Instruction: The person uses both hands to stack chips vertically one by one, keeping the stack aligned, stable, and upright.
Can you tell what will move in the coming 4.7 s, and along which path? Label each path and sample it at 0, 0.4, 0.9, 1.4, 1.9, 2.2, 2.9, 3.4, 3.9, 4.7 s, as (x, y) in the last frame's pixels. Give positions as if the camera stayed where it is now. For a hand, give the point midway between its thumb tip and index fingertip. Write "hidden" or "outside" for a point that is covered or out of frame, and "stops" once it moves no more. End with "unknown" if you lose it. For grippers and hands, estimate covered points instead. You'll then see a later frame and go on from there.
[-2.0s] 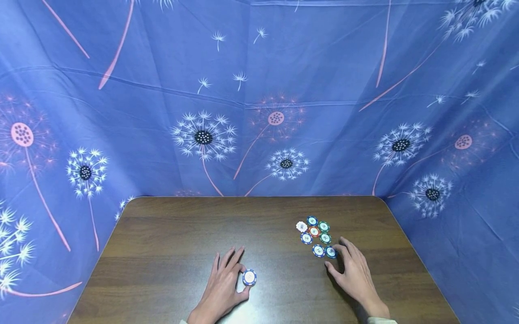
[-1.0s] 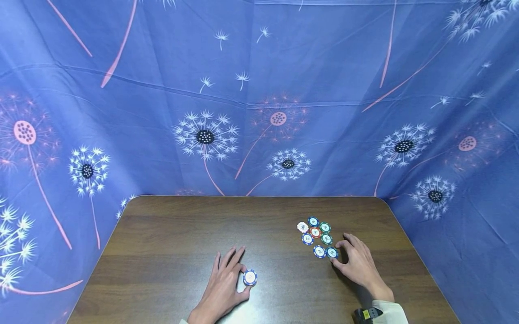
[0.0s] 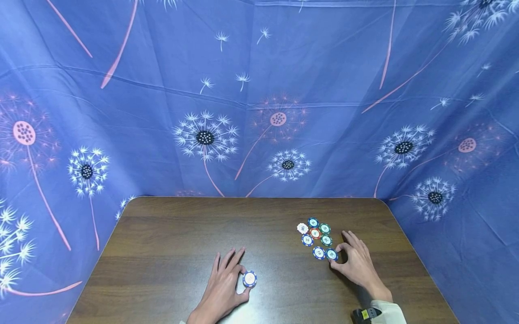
blue poker chip: (332, 255) (332, 256) (334, 259) (340, 262) (336, 263) (328, 264) (297, 270) (273, 275) (259, 276) (251, 279)
right hand: (341, 262) (342, 262) (343, 265) (349, 269) (345, 270) (337, 271) (305, 276) (281, 281) (266, 282) (258, 284)

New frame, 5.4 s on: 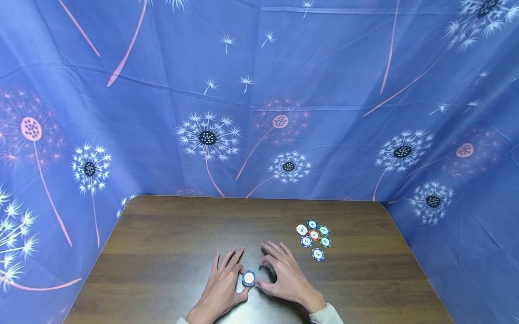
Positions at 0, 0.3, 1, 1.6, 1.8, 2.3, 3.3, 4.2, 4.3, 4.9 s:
blue and white poker chip: (318, 255) (318, 255) (318, 255) (318, 255) (318, 255) (318, 255) (319, 253) (320, 257) (320, 258) (323, 264)
right hand: (264, 278) (277, 281) (314, 271) (328, 258) (329, 259) (329, 260) (327, 259) (327, 263) (328, 264) (331, 270)

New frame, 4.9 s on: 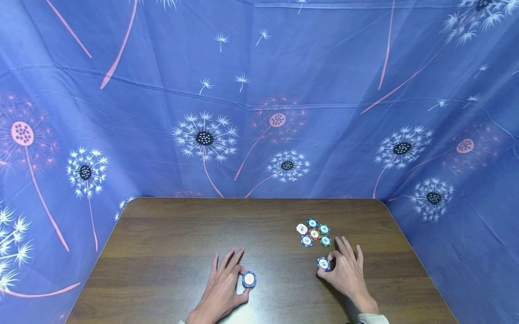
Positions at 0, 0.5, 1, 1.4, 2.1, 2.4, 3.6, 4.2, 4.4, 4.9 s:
blue and white poker chip: (324, 264) (325, 267) (314, 264) (289, 269) (255, 277) (252, 277) stops
right hand: (331, 270) (333, 273) (323, 269) (296, 274) (261, 282) (258, 283) (261, 276) (286, 271) (294, 270) (314, 269)

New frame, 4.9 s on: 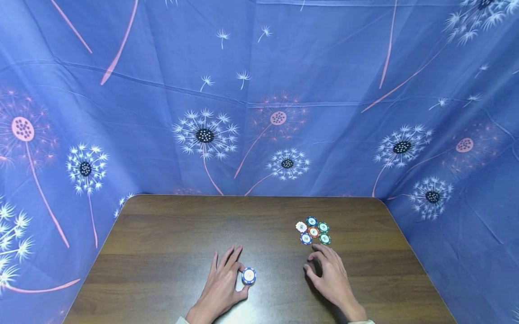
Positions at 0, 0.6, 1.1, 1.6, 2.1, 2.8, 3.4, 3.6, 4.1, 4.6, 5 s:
green poker chip: (324, 239) (324, 239) (324, 239) (324, 239) (324, 239) (324, 239) (326, 244) (329, 248) (331, 258) (323, 264) (311, 266)
right hand: (314, 267) (334, 246) (333, 242) (334, 244) (334, 244) (333, 246) (336, 251) (337, 254) (339, 265) (332, 271) (320, 273)

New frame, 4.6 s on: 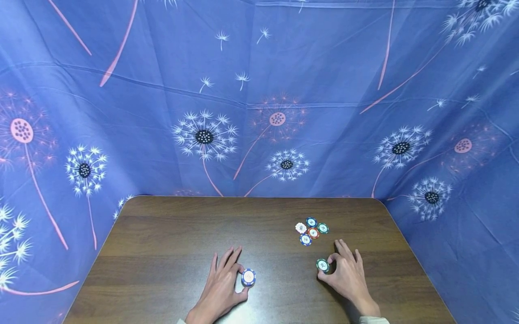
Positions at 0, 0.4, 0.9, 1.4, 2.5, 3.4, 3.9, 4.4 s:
green poker chip: (323, 265) (311, 267) (287, 270) (264, 274) (249, 277) stops
right hand: (331, 272) (319, 274) (295, 276) (272, 280) (257, 282) (291, 270) (323, 256) (334, 238)

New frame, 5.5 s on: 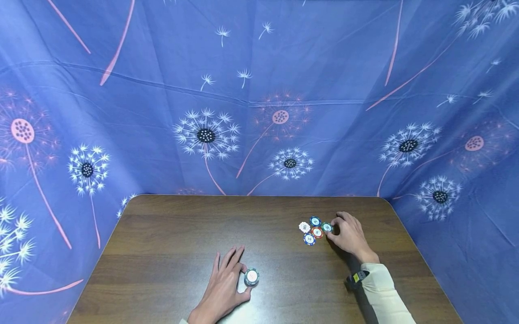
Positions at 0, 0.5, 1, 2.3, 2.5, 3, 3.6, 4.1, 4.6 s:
green poker chip: (328, 228) (328, 231) (332, 238) (317, 260) (306, 262) (275, 272) (255, 274) (252, 275) (250, 275)
right hand: (337, 233) (337, 237) (342, 244) (326, 267) (315, 268) (284, 277) (263, 280) stops

